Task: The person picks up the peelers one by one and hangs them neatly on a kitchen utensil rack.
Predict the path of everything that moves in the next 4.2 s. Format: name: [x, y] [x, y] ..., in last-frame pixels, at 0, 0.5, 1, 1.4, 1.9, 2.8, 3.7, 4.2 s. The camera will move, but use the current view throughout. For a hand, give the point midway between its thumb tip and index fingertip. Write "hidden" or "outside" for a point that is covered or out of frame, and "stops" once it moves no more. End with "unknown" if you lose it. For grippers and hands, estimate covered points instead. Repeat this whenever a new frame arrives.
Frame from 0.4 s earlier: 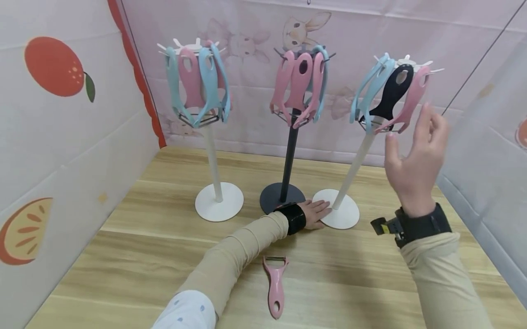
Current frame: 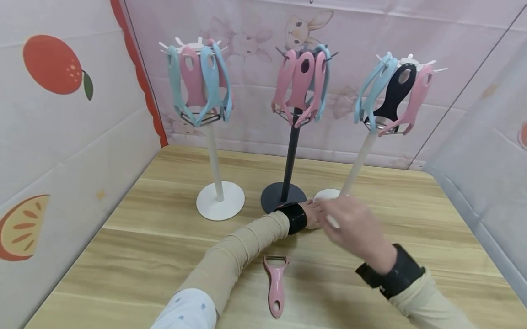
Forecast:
pink peeler: [276, 285] [276, 285] [281, 294] [289, 297] [304, 264] [363, 206] [441, 90] [430, 97]
right hand: [312, 205] [273, 269] [272, 281] [281, 280] [299, 260] [351, 205] [435, 86] [422, 103]

